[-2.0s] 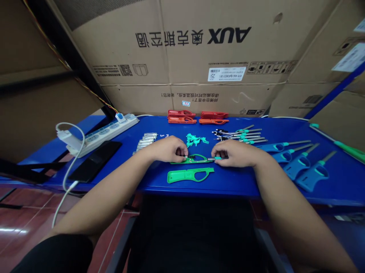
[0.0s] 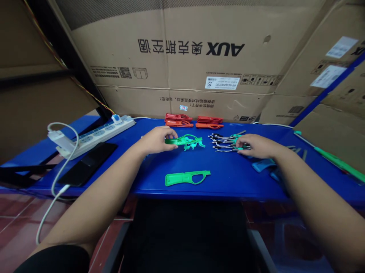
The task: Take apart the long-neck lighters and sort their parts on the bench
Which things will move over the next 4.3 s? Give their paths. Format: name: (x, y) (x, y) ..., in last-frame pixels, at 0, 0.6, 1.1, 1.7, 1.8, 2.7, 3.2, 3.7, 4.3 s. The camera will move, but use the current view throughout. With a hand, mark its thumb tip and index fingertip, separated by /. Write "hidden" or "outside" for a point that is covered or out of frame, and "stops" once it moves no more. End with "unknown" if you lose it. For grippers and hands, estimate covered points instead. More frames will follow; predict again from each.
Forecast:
green lighter shell half: (181, 141) (180, 125) (181, 124) stops
green lighter shell half: (187, 178) (186, 179) (205, 127) (206, 125) (207, 125) (208, 124) (209, 125) (209, 126) hidden
left hand: (177, 147)/(176, 140) (174, 128)/(173, 124) (174, 129)/(173, 125) (175, 127)/(173, 126) (175, 127)/(173, 127) (176, 127)/(174, 123) (174, 125)/(174, 124) (178, 127)/(174, 122) (178, 125)/(176, 124)
right hand: (238, 152)/(238, 149) (212, 171)/(209, 171) (216, 135)/(215, 137) (214, 128)/(215, 128) (213, 128)/(215, 128) (214, 128)/(216, 128) (215, 128)/(216, 128) (212, 127)/(213, 127) (189, 121)/(187, 120)

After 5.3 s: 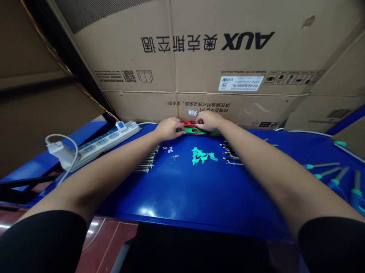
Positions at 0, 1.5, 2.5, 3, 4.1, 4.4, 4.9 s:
green lighter shell half: (191, 130) (188, 136) (188, 136) (188, 136) (187, 137) (187, 130) (188, 129)
left hand: (184, 133)/(183, 132) (176, 124)/(174, 124) (175, 131)/(168, 134) unknown
right hand: (196, 126)/(197, 126) (195, 126)/(195, 124) (194, 126)/(197, 125) (192, 122)/(195, 124) (195, 141)/(195, 141) (195, 133)/(194, 133) (195, 132)/(197, 130)

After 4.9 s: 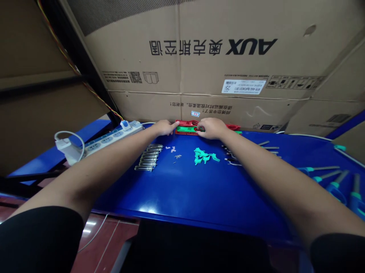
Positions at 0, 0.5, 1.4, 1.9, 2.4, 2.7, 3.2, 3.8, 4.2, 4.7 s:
blue lighter body shell: (357, 211) (357, 211) (357, 211) (357, 211) (357, 211) (340, 232) (210, 166) (207, 185) (207, 184) (192, 230)
metal lighter neck with wires: hidden hidden hidden hidden outside outside (318, 203) (258, 191) (245, 204) (223, 228)
left hand: (181, 121)/(172, 135) (184, 123)/(174, 136) (183, 122)/(174, 135) (180, 118)/(171, 132) (222, 193)/(199, 193) (253, 195)/(237, 187) (211, 146)/(205, 156) (198, 193)/(199, 183) (208, 194)/(201, 183) (195, 236)/(196, 226)
right hand: (198, 132)/(199, 131) (210, 131)/(211, 131) (213, 133)/(209, 133) (229, 122)/(225, 122) outside/(348, 195) (340, 249)/(333, 214) (221, 181)/(217, 175) (231, 189)/(227, 183) (211, 192)/(216, 187) (231, 230)/(240, 229)

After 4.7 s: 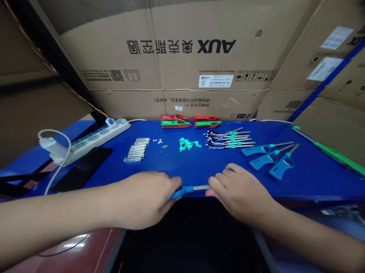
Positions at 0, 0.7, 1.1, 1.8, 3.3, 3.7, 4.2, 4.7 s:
blue lighter body shell: (176, 194) (187, 162) (182, 163) (186, 165) (179, 166) (179, 166) (183, 169) (194, 168)
blue lighter cover half: hidden hidden hidden hidden hidden hidden (184, 160) (181, 131)
green lighter trigger: hidden (186, 161) (188, 163) hidden hidden hidden hidden (197, 166)
metal lighter neck with wires: (198, 187) hidden hidden hidden hidden hidden hidden (222, 167)
left hand: (177, 196)/(179, 192) (185, 174)/(191, 155) (175, 170)/(181, 160) (180, 172)/(181, 164) (172, 175)/(174, 164) (173, 175)/(174, 164) (172, 178)/(177, 164) (177, 130)/(173, 131)
right hand: (204, 188)/(213, 188) (201, 165)/(199, 157) (195, 168)/(197, 169) (196, 169)/(190, 163) (187, 171)/(185, 165) (184, 171)/(183, 164) (187, 164)/(180, 159) (197, 131)/(192, 127)

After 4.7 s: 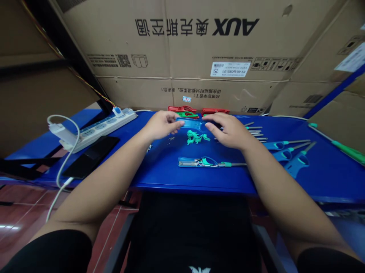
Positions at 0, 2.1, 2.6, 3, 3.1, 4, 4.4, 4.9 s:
blue lighter cover half: (189, 124) (252, 105) (244, 110) (225, 123) (217, 124) stops
green lighter trigger: (205, 162) (205, 162) (205, 162) (205, 162) (205, 162) (204, 159) (205, 163) (209, 152)
left hand: (186, 123)/(181, 124) (252, 148)/(240, 124) (259, 147)/(249, 131) (233, 125)/(222, 134) (219, 123)/(211, 131) (192, 172)/(194, 159) stops
right hand: (208, 125)/(202, 120) (261, 108)/(260, 110) (255, 114)/(252, 114) (224, 126)/(224, 124) (223, 126)/(223, 124) (207, 165)/(209, 165) (210, 166)/(210, 167) (215, 151)/(215, 153)

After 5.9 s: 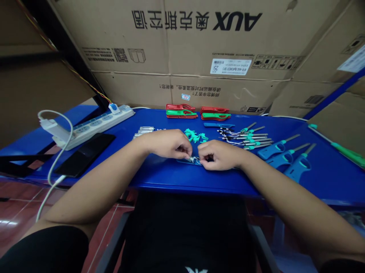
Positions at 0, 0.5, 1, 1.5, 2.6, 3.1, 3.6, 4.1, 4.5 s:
blue lighter body shell: (195, 162) (192, 159) (189, 157) (189, 157) (201, 160) (201, 160) (201, 161) (202, 161) (208, 163)
clear lighter gas tank: (188, 158) (186, 159) (185, 175) (176, 181) (131, 153) stops
metal lighter neck with wires: hidden hidden hidden (229, 164) (229, 165) (232, 148) (256, 148) (251, 147) (251, 147)
left hand: (186, 156)/(189, 159) (183, 161)/(190, 156) (181, 174)/(190, 171) (174, 179)/(182, 175) (195, 163)/(198, 152) (193, 165)/(196, 149) (193, 165)/(196, 156) (194, 165)/(197, 157) (208, 160)/(209, 143)
right hand: (205, 164)/(208, 166) (196, 162)/(191, 163) (196, 174)/(198, 180) (194, 145)/(192, 149) (229, 168)/(225, 163) (232, 151)/(227, 147) (259, 150)/(252, 149) (254, 149)/(244, 134) (253, 152)/(238, 126)

